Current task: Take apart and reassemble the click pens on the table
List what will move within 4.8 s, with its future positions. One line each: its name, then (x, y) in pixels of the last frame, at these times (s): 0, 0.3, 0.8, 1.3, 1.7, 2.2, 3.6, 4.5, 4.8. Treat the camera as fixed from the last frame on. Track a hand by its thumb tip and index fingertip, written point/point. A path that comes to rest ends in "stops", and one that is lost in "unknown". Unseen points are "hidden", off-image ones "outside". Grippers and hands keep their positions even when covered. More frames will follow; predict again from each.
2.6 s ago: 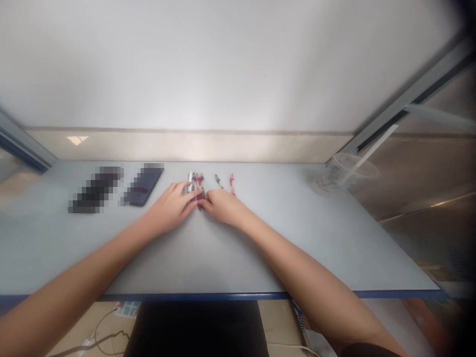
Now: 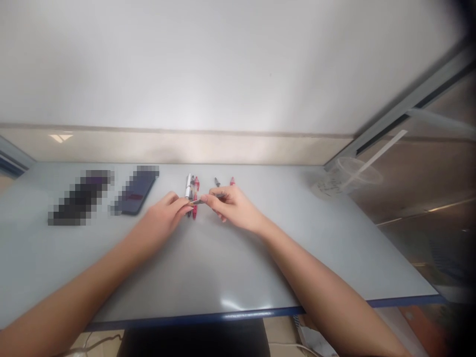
black click pen: (201, 201) (196, 202) (190, 200) (194, 200) (194, 203) (198, 196) (195, 198) (197, 205) (198, 210)
left hand: (188, 208)/(189, 214) (183, 207)/(187, 212) (178, 201)/(181, 193) (184, 203)/(183, 211) (184, 204)/(186, 213) (185, 204)/(185, 218) (185, 204)/(189, 208) (189, 210)/(190, 218) (186, 211)/(188, 218)
right hand: (199, 197)/(222, 211) (196, 198)/(213, 213) (191, 202)/(205, 217) (206, 203)/(202, 201) (204, 201)/(207, 208) (210, 196)/(213, 189) (206, 199)/(214, 200) (208, 206)/(214, 210) (215, 185)/(212, 201)

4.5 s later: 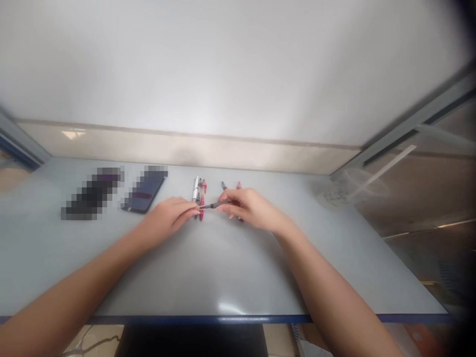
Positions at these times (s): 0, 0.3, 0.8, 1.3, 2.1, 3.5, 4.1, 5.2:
black click pen: (205, 207) (206, 212) (208, 224) (200, 221) (235, 199) (238, 194) (234, 199) (235, 206)
left hand: (197, 211)/(197, 219) (194, 213)/(195, 220) (202, 227)/(204, 221) (199, 209)/(199, 208) (202, 205)/(196, 205) (202, 198)/(191, 208) (199, 198)/(193, 209) (202, 198)/(195, 212)
right hand: (216, 209)/(221, 213) (224, 189)/(219, 204) (226, 194)/(223, 188) (208, 199)/(203, 194) (226, 184)/(231, 172) (226, 184)/(231, 169) (225, 186)/(230, 175) (227, 186)/(226, 185)

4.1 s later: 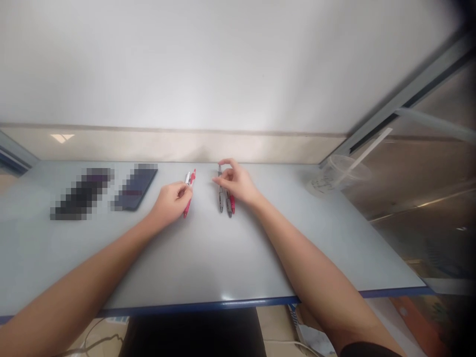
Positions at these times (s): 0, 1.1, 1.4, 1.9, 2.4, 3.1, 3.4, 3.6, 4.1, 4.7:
black click pen: (220, 189) (224, 198) stops
red click pen: (190, 192) (192, 194) (191, 195) (192, 194) (187, 184) (190, 182) (201, 191) (203, 194) (202, 190) (206, 181)
left hand: (189, 192)/(183, 203) (192, 191)/(186, 205) (191, 191)/(184, 205) (193, 192)/(189, 206) (192, 185)/(190, 194) (189, 179)/(185, 173) (191, 191)/(184, 199) (194, 195)/(182, 207) (192, 191)/(183, 206) (194, 194)/(193, 203)
right hand: (214, 179)/(219, 168) (217, 180)/(217, 178) (223, 181)/(218, 173) (223, 186)/(222, 172) (233, 176)/(231, 166) (201, 187)/(219, 205) (209, 184)/(235, 202) (211, 196)/(225, 203) (213, 191)/(220, 188) (230, 159)/(229, 161)

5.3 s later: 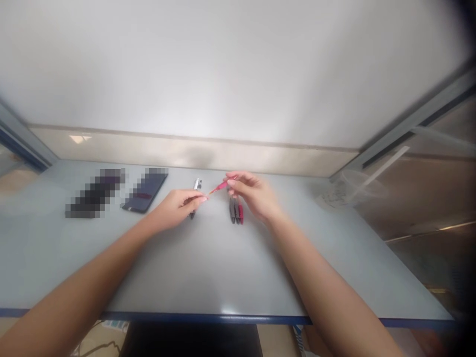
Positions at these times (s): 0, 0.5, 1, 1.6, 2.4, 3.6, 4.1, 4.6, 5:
red click pen: (212, 191) (208, 193) (207, 191) (204, 192) (205, 191) (231, 195) (234, 193) (230, 194) (226, 195)
right hand: (228, 180)/(228, 178) (225, 186)/(230, 199) (220, 197)/(223, 193) (219, 200)/(228, 204) (208, 200)/(209, 202) (227, 182)/(230, 174) (231, 176)/(233, 170) (225, 178)/(228, 172) (223, 182)/(226, 172)

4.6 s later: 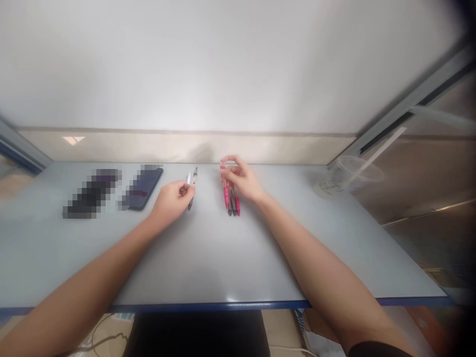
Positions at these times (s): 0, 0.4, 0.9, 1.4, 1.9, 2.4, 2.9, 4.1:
red click pen: (225, 186) (222, 188) (222, 189) (224, 199) stops
black click pen: (193, 188) (193, 189) (194, 188) (192, 186) (187, 179) (199, 188) (202, 190) (207, 179)
left hand: (194, 188)/(187, 199) (195, 188)/(188, 199) (194, 188)/(187, 200) (195, 187)/(189, 197) (195, 181)/(190, 177) (199, 193)/(194, 204) (197, 194)/(186, 206) (198, 186)/(185, 208)
right hand: (219, 171)/(223, 165) (217, 175)/(220, 165) (219, 174)/(222, 168) (218, 183)/(221, 181) (201, 193)/(218, 205) (214, 180)/(240, 201) (218, 187)/(226, 201) (221, 180)/(220, 175)

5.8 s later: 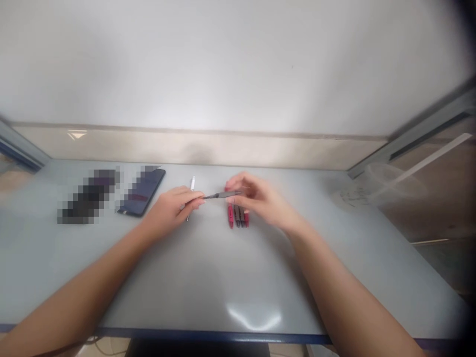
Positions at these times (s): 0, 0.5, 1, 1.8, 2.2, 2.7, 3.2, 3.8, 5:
black click pen: (211, 196) (213, 200) (212, 206) (217, 229) (218, 230) (219, 196) (222, 195) (224, 196) (226, 207)
white click pen: (192, 186) (192, 186) (192, 186) (192, 186) (192, 186) (191, 194) (201, 189) (194, 190) (199, 199)
left hand: (201, 200)/(203, 204) (204, 206)/(203, 208) (208, 210)/(204, 213) (208, 214)/(223, 216) (209, 214)/(220, 214) (196, 204)/(190, 198) (199, 199)/(198, 186) (201, 193)/(198, 188) (203, 197)/(194, 177)
right hand: (226, 197)/(230, 193) (222, 201)/(229, 207) (224, 204)/(233, 209) (210, 201)/(207, 192) (205, 203)/(207, 195) (214, 174)/(221, 170) (218, 171)/(226, 171) (218, 171)/(224, 171) (228, 183)/(220, 185)

